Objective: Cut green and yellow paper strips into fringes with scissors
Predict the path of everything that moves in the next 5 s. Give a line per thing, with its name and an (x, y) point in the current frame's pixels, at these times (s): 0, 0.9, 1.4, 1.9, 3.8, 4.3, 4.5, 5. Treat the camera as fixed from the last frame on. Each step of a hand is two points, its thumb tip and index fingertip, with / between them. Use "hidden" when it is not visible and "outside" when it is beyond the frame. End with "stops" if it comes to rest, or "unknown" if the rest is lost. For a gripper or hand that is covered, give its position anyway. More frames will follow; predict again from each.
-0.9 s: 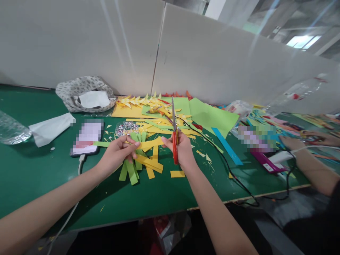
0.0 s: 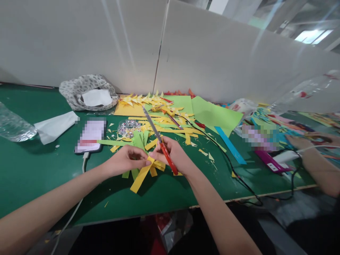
red and yellow handled scissors: (161, 144) (167, 139) (169, 138) (167, 139) (202, 124) (198, 126) (198, 123) (165, 139)
folded yellow paper strip: (141, 176) (142, 169) (142, 168) (143, 169) (156, 153) (156, 153) (156, 153) hidden
short yellow paper strip: (188, 139) (188, 139) (188, 139) (188, 139) (188, 139) (186, 135) (179, 132) (144, 158)
left hand: (151, 162)/(148, 165) (149, 155)/(147, 158) (149, 155)/(146, 158) (149, 156)/(147, 158) (145, 148)/(142, 147) (145, 148)/(143, 138) (145, 144)/(147, 153) (143, 142)/(143, 134)
right hand: (150, 156)/(159, 149) (153, 153)/(163, 146) (153, 150)/(162, 145) (154, 148)/(162, 145) (195, 131)/(200, 129) (187, 130)/(193, 130) (178, 129)/(189, 128) (147, 156)/(159, 149)

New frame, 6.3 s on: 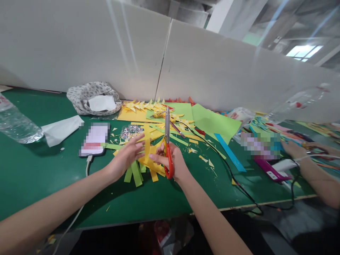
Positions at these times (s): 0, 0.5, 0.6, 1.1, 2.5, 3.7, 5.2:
red and yellow handled scissors: (167, 144) (172, 143) (174, 142) (175, 142) (185, 139) (178, 141) (177, 141)
short yellow paper strip: (148, 145) (152, 159) (153, 160) (154, 163) (159, 156) (150, 164) (152, 162)
left hand: (142, 145)/(145, 135) (153, 163)/(156, 155) (155, 165)/(157, 157) (154, 167)/(157, 158) (156, 168)/(156, 164) (152, 155)/(159, 166) (152, 160)/(159, 167)
right hand: (150, 157)/(162, 150) (154, 151)/(166, 147) (155, 150)/(167, 146) (156, 150)/(168, 146) (168, 143)/(177, 142) (159, 146)/(169, 147) (156, 153)/(168, 148)

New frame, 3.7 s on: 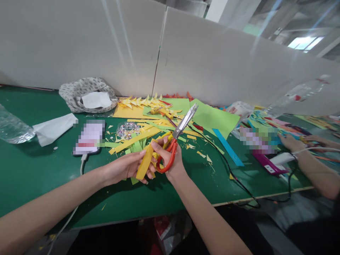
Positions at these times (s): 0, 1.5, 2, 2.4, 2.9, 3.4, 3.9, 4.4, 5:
red and yellow handled scissors: (174, 137) (173, 137) (178, 134) (178, 134) (173, 136) (166, 140) (149, 148) stops
short yellow paper strip: (146, 161) (148, 159) (156, 152) (156, 151) (152, 156) (147, 166) (139, 147) stops
left hand: (147, 152)/(155, 162) (148, 157)/(155, 164) (151, 161)/(150, 159) (150, 164)/(150, 159) (151, 160)/(149, 158) (149, 158)/(147, 158) (134, 138)/(132, 138) stops
right hand: (154, 142)/(165, 143) (152, 149)/(164, 144) (160, 143)/(170, 138) (161, 142)/(171, 139) (155, 147)/(166, 142) (148, 149)/(159, 146) (142, 158)/(155, 146) (141, 159)/(155, 150) (142, 157)/(157, 151)

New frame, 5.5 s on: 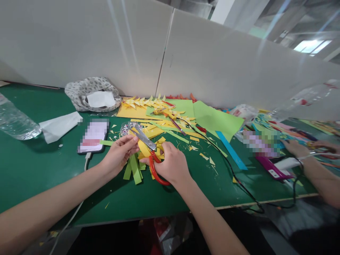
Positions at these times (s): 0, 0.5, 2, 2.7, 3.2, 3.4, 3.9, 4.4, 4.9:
red and yellow handled scissors: (152, 149) (153, 149) (159, 146) (159, 145) (168, 141) (177, 137) (177, 138) (173, 139) (162, 143)
short yellow paper strip: (142, 147) (142, 145) (146, 151) (145, 150) (149, 170) (153, 161) (152, 160) (144, 140) (138, 134)
left hand: (139, 139)/(137, 139) (138, 138)/(137, 138) (143, 143)/(141, 144) (143, 143)/(141, 144) (154, 162)/(148, 155) (154, 165)/(151, 156) (154, 163)/(152, 162) (148, 148)/(145, 146) (144, 144)/(142, 144)
right hand: (146, 157)/(162, 155) (147, 156)/(161, 156) (147, 159)/(156, 153) (147, 159)/(156, 152) (153, 151)/(163, 147) (160, 145)/(168, 142) (160, 146)/(169, 142) (155, 147)/(165, 145) (151, 151)/(160, 149)

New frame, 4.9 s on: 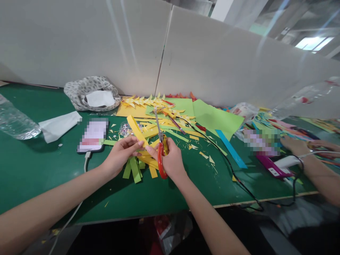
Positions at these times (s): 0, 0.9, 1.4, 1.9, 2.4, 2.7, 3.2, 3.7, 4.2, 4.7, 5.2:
red and yellow handled scissors: (161, 142) (155, 148) (155, 148) (155, 148) (156, 147) (155, 147) (154, 147) (154, 148) (155, 146) (162, 140) (182, 133)
short yellow paper strip: (138, 133) (131, 128) (130, 128) (130, 128) (131, 128) (131, 129) (133, 131) (134, 131) (136, 131) (138, 133) (167, 132)
right hand: (151, 150)/(160, 148) (150, 158)/(161, 150) (148, 158)/(162, 153) (147, 158)/(163, 154) (148, 155)/(165, 154) (149, 154)/(165, 155) (149, 156)/(163, 155) (148, 156)/(162, 155) (149, 155)/(163, 155) (155, 148)/(164, 149) (169, 140)/(176, 139)

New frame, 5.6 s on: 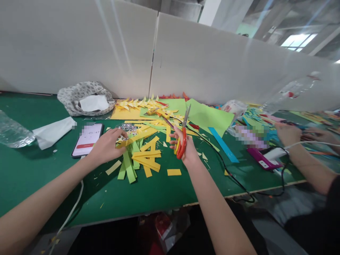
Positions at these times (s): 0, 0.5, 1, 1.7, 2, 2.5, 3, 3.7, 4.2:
red and yellow handled scissors: (183, 132) (170, 135) (174, 136) (170, 135) (166, 138) (163, 139) (165, 138) (156, 142) (153, 143)
long yellow paper strip: (136, 137) (137, 138) (145, 146) (143, 149) (141, 151) (141, 147) stops
left hand: (124, 146)/(127, 139) (128, 142)/(128, 138) (131, 150)/(137, 151) (139, 149)/(141, 147) (138, 144)/(142, 149) (140, 150)/(140, 151) (139, 149)/(140, 150) (139, 148)/(139, 150) (139, 149)/(136, 146)
right hand: (174, 127)/(175, 132) (159, 136)/(167, 145) (164, 129)/(163, 136) (171, 131)/(158, 141) (164, 137)/(155, 145) (146, 146)/(156, 143) (150, 142)/(158, 141) (141, 152)/(151, 149) (141, 156)/(149, 151)

